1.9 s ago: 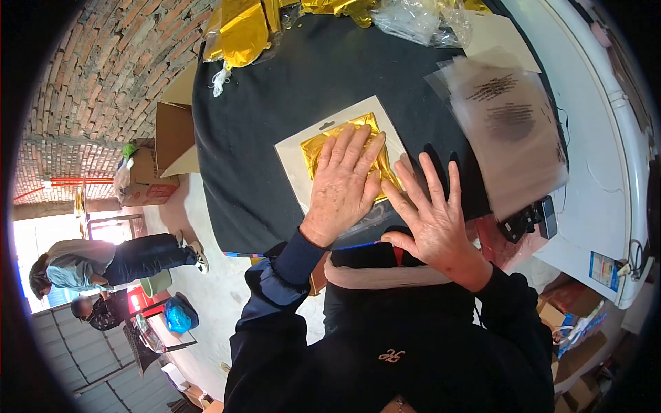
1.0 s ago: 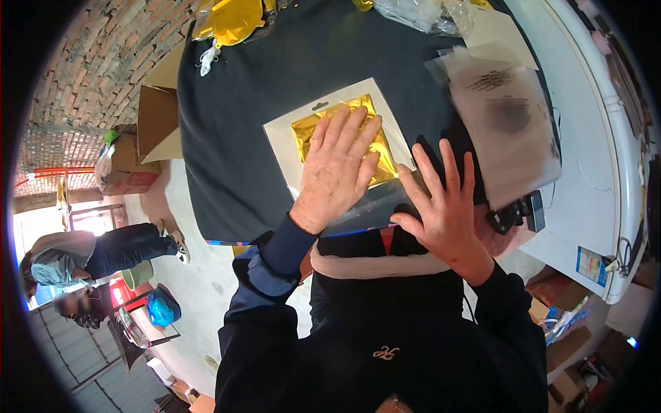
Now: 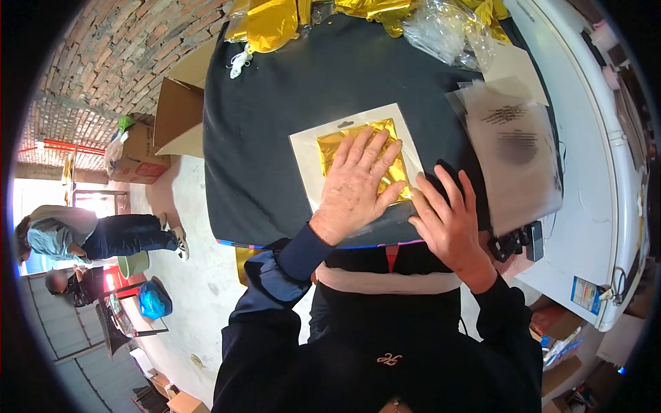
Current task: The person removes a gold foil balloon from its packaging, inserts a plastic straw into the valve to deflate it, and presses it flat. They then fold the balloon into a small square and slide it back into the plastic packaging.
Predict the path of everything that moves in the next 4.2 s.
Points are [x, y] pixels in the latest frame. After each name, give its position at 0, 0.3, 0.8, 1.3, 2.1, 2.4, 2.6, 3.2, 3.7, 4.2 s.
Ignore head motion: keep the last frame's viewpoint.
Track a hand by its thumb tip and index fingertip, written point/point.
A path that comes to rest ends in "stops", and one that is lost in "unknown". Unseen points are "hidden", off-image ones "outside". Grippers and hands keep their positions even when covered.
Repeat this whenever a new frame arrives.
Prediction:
left hand: [405, 184]/[398, 142] [406, 185]/[397, 141] [398, 178]/[396, 140] [393, 175]/[389, 135] [370, 173]/[359, 131] [394, 216]/[395, 176] [394, 206]/[399, 172] [398, 197]/[402, 165] [398, 198]/[405, 163] [398, 194]/[400, 161]

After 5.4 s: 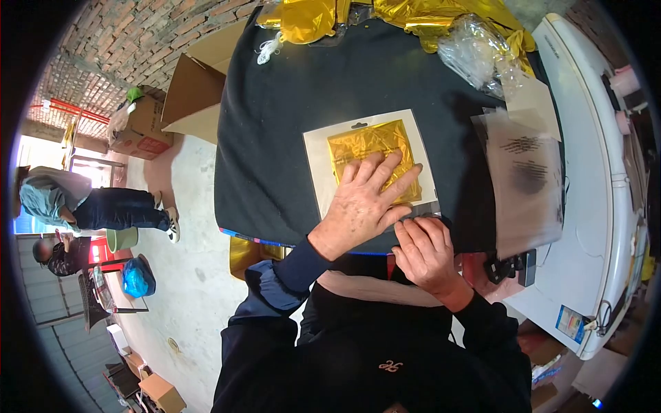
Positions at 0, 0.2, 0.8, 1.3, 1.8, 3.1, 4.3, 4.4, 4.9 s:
folded gold foil balloon: [375, 167] [374, 168] [373, 172] [370, 168] [364, 172] [356, 162] [351, 177] stops
clear plastic bag with beige card insert: [370, 168] [369, 169] [366, 173] [366, 169] [361, 172] [356, 163] [352, 177] stops
left hand: [411, 211]/[420, 171] [398, 217]/[399, 167] [350, 167]/[358, 134] [314, 155]/[321, 126] [327, 251]/[331, 234] [351, 228]/[334, 193] [364, 229]/[325, 185] [363, 232]/[323, 190] [367, 219]/[319, 179]
right hand: [396, 248]/[399, 226] [395, 248]/[398, 225] [401, 234]/[402, 211] [415, 215]/[413, 190] [404, 227]/[395, 214] [374, 203]/[357, 181] [376, 215]/[370, 195] [375, 219]/[369, 199] [380, 215]/[368, 196]

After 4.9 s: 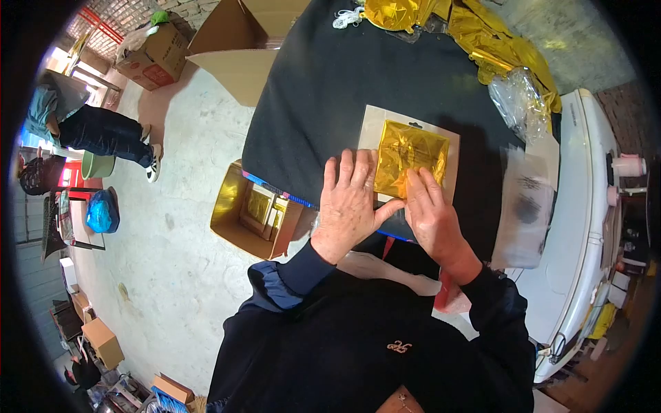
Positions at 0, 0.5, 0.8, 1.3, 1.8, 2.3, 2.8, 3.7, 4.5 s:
left hand: [404, 203]/[371, 153] [400, 200]/[372, 151] [392, 189]/[372, 150] [381, 191]/[373, 151] [377, 188]/[371, 148] [373, 183]/[375, 146] [371, 184]/[377, 146] [374, 180]/[374, 142] [379, 181]/[381, 149]
right hand: [410, 204]/[408, 183] [409, 200]/[408, 181] [410, 199]/[409, 181] [411, 199]/[410, 184] [411, 195]/[409, 183] [411, 193]/[410, 181] [400, 202]/[405, 174] [398, 185]/[399, 161] [393, 187]/[397, 159]

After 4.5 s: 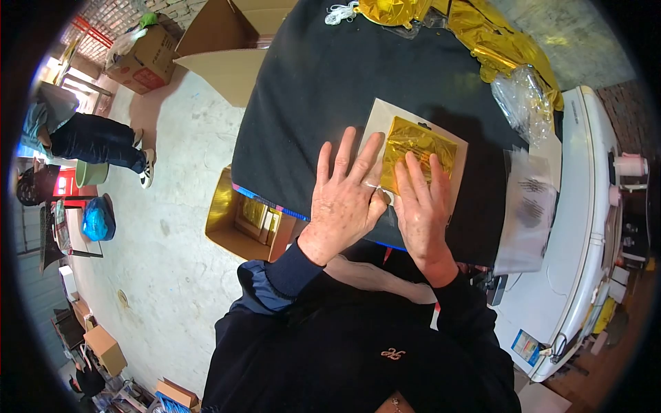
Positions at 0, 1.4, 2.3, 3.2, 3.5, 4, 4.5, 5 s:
folded gold foil balloon: [417, 162] [418, 165] [416, 166] [418, 168] [416, 168] [415, 174] [414, 172] [422, 191]
clear plastic bag with beige card insert: [410, 162] [408, 163] [407, 163] [405, 165] [402, 163] [409, 165] [409, 163] [416, 182]
left hand: [379, 191]/[380, 156] [366, 219]/[377, 198] [421, 187]/[423, 141] [429, 138]/[422, 103] [431, 148]/[429, 113] [432, 142]/[438, 121] [387, 99]/[403, 82] [377, 188]/[386, 154]
right hand: [393, 195]/[397, 166] [393, 196]/[392, 168] [389, 196]/[392, 176] [377, 201]/[387, 176] [371, 200]/[385, 174] [375, 209]/[391, 177] [380, 208]/[391, 177] [399, 234]/[407, 200]

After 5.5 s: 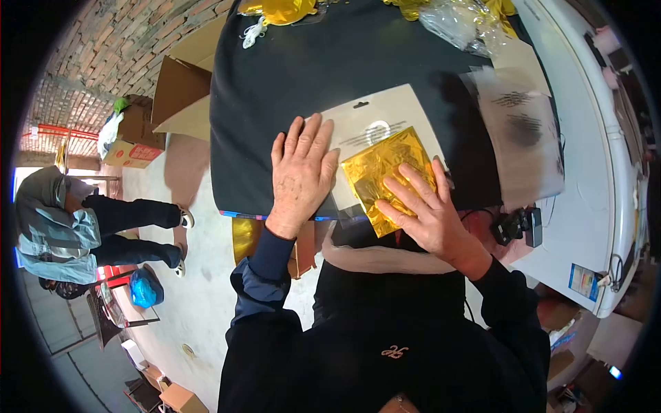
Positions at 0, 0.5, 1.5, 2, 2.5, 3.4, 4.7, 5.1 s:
folded gold foil balloon: [393, 181] [389, 175] [391, 173] [391, 170] [389, 169] [389, 167] [389, 162] [386, 162]
clear plastic bag with beige card insert: [378, 149] [349, 101] [344, 98] stops
left hand: [333, 151]/[328, 123] [305, 111]/[296, 86] [396, 231]/[404, 181] [372, 208]/[404, 178] [371, 206]/[402, 177] [392, 223]/[406, 181] [407, 193]/[416, 152] [412, 179]/[408, 136]
right hand: [399, 217]/[383, 203] [397, 212]/[379, 198] [444, 198]/[446, 177] [443, 191]/[439, 167] [439, 173]/[430, 153] [428, 169]/[427, 157] [422, 154]/[428, 148] [421, 152]/[428, 147]

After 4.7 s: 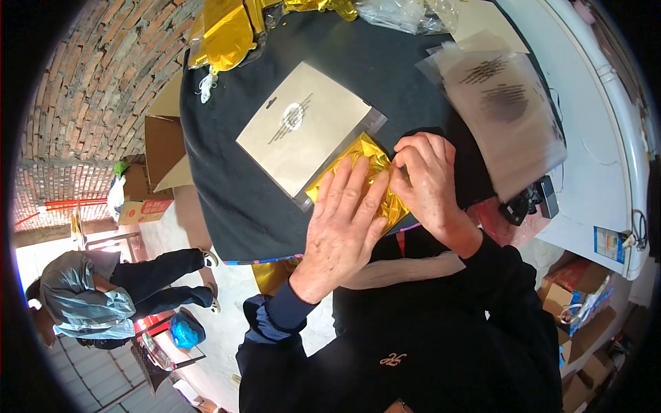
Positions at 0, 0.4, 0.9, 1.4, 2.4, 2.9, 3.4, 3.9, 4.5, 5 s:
left hand: [386, 219]/[385, 175] [392, 198]/[378, 154] [390, 199]/[378, 154] [395, 196]/[374, 151] [390, 197]/[378, 152] [391, 199]/[380, 152] [380, 201]/[377, 154] [326, 210]/[339, 181] [345, 203]/[355, 182] [324, 238]/[323, 218]
right hand: [398, 169]/[400, 164] [396, 167]/[399, 163] [395, 171]/[391, 153] [390, 166]/[377, 144] [422, 197]/[410, 178] [432, 217]/[423, 198] [405, 235]/[396, 194] [407, 235]/[395, 194] [359, 236]/[341, 173] [360, 241]/[339, 179]

